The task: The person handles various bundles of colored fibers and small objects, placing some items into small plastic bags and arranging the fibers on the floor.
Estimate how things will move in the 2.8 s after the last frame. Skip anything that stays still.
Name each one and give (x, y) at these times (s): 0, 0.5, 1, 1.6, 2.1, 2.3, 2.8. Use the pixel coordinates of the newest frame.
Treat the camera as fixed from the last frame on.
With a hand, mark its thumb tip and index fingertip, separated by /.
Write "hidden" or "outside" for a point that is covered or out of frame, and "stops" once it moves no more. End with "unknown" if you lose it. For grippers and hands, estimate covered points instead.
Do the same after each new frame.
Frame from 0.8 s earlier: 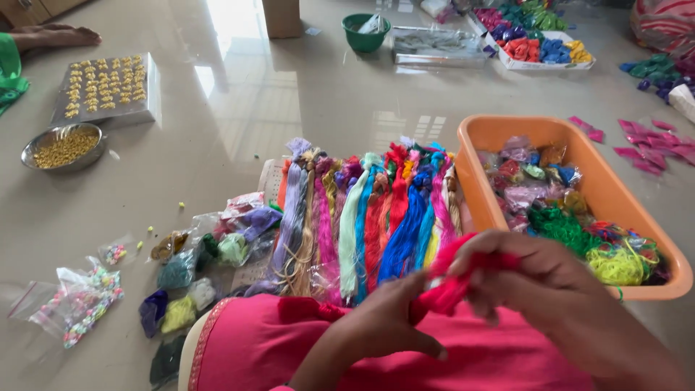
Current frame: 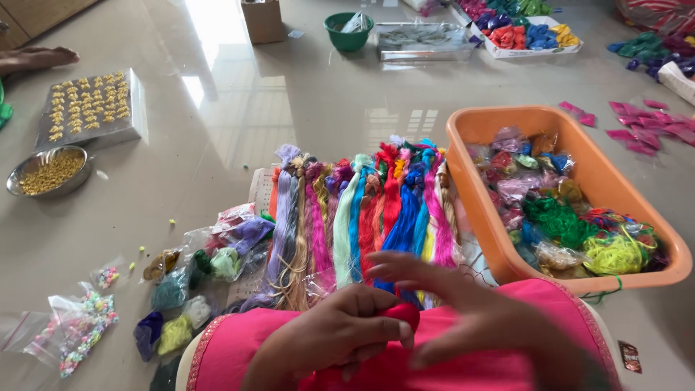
red thread bundle: (400, 319) (378, 290) (336, 307) (372, 316) (383, 297) (386, 293) (392, 302)
left hand: (401, 323)/(404, 338) (307, 327)/(303, 338) (312, 256)/(343, 266) (337, 284)/(389, 348) (382, 313)/(389, 306) (376, 299)/(371, 284) (377, 302)/(385, 293)
right hand: (419, 366)/(378, 271) (448, 262)/(437, 256) (411, 361)/(394, 348) (403, 305)/(386, 305) (396, 306)/(386, 303) (408, 304)/(403, 300) (412, 303)/(402, 292)

